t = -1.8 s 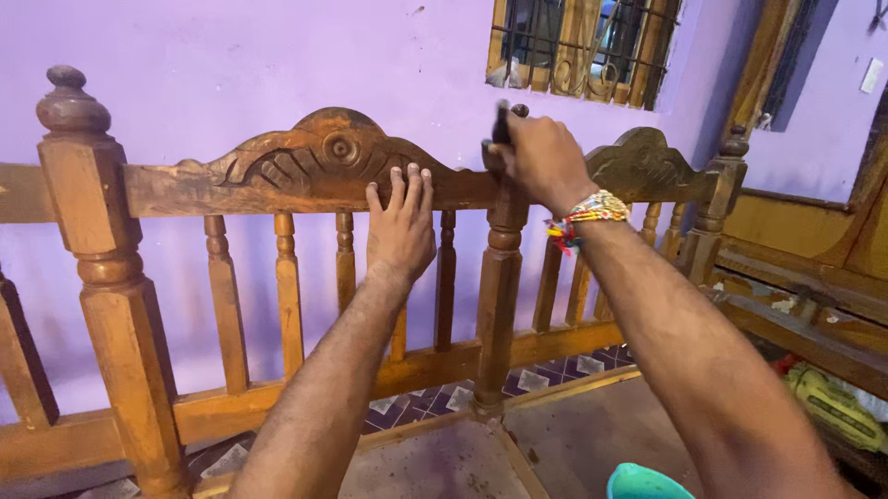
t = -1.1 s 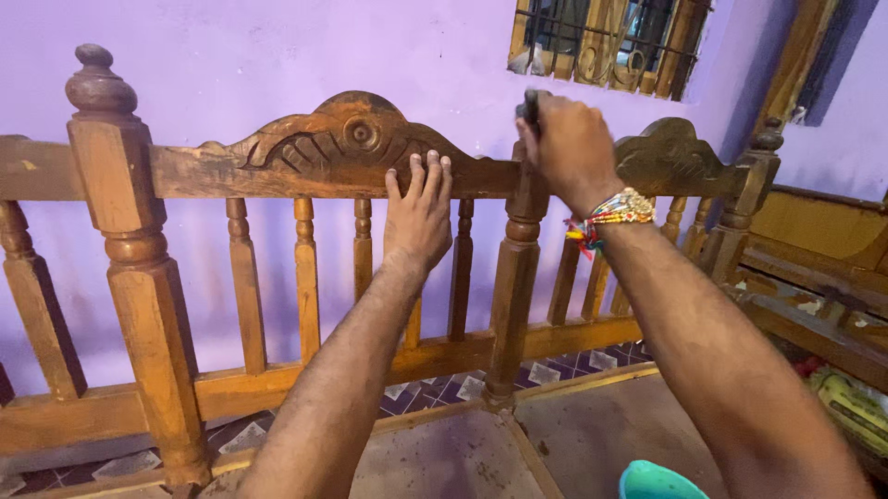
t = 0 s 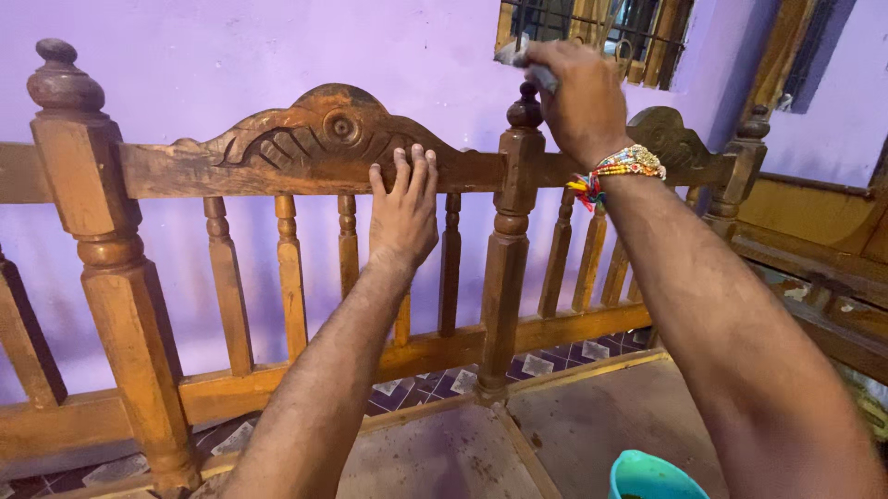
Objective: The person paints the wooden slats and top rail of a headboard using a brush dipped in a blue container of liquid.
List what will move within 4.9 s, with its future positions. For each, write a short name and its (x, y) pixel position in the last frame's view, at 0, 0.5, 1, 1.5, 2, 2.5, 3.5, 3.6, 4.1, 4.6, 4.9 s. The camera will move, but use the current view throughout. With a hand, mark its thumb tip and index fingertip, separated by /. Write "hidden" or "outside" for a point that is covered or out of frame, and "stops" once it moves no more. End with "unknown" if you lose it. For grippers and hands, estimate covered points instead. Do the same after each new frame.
paintbrush with dark handle: (536, 73) (564, 98) (530, 184) (554, 158) (533, 218) (526, 216) (513, 172) (519, 177) (519, 183) (477, 238) (488, 226)
left hand: (424, 204)/(427, 151) (424, 204)/(428, 152) (424, 204)/(428, 149) (423, 203)/(429, 149) (423, 206)/(428, 153) (425, 210)/(432, 152) (523, 174)/(535, 155) (524, 175)/(543, 154) (527, 178)/(548, 157) (486, 229)/(485, 220) (496, 223)/(496, 210)
right hand: (531, 74)/(525, 69) (555, 101)/(567, 92) (531, 182)/(522, 171) (543, 160)/(542, 146) (523, 217)/(521, 204) (519, 220)/(525, 197) (485, 294)/(515, 269) (484, 296)/(520, 270) (472, 308)/(509, 276) stops

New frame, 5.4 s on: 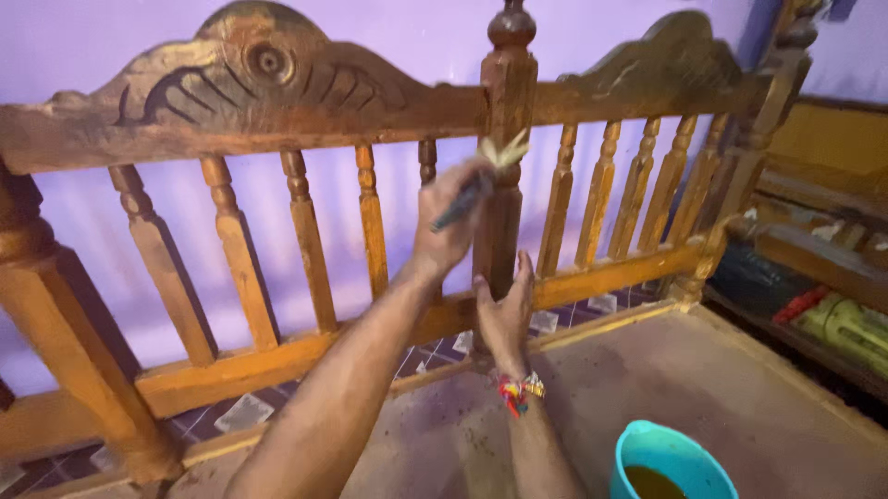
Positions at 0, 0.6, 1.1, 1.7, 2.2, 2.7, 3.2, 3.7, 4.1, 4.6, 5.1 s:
paintbrush with dark handle: (476, 186) (454, 178) (485, 183) (497, 248) (554, 221) (518, 217) (565, 215) (552, 209) (515, 217) (561, 216) (568, 226)
left hand: (485, 181)/(494, 168) (467, 162)/(461, 145) (488, 189)/(498, 156) (495, 256)/(502, 227) (435, 300)/(432, 272) (429, 318)/(407, 281) (425, 321)/(403, 281) (425, 322)/(403, 283) (438, 328)/(411, 283) (435, 333)/(413, 289) (435, 334)/(415, 290)
right hand: (478, 278)/(528, 249) (484, 275)/(530, 249) (479, 277)/(518, 251) (471, 270)/(503, 231) (540, 236)/(553, 223) (513, 235)/(516, 214) (555, 229)/(556, 218) (548, 232)/(551, 214) (518, 242)/(517, 223) (563, 232)/(566, 214) (560, 240)/(560, 223)

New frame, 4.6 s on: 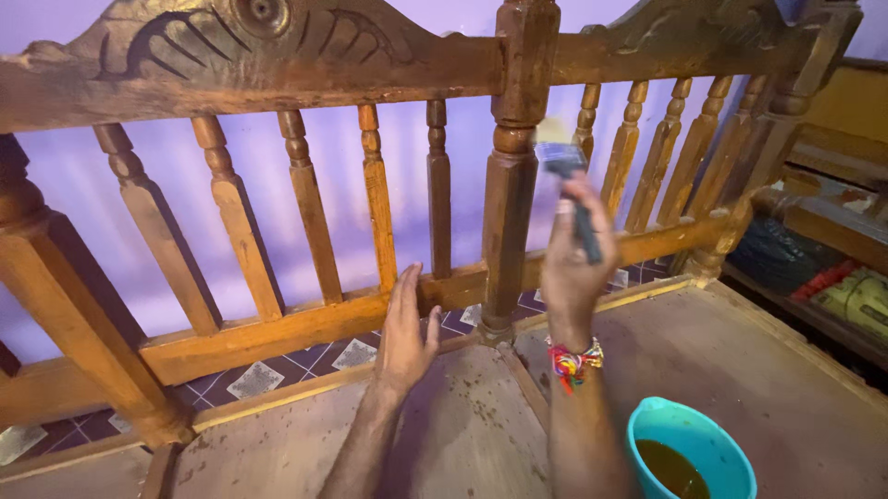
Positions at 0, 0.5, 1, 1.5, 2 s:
paintbrush with dark handle: (572, 184) (579, 195) (512, 213) (489, 233) (475, 232)
right hand: (573, 202)/(577, 182) (571, 212)/(571, 193) (507, 234)/(503, 217) (477, 254)/(478, 235) (466, 272)/(455, 249)

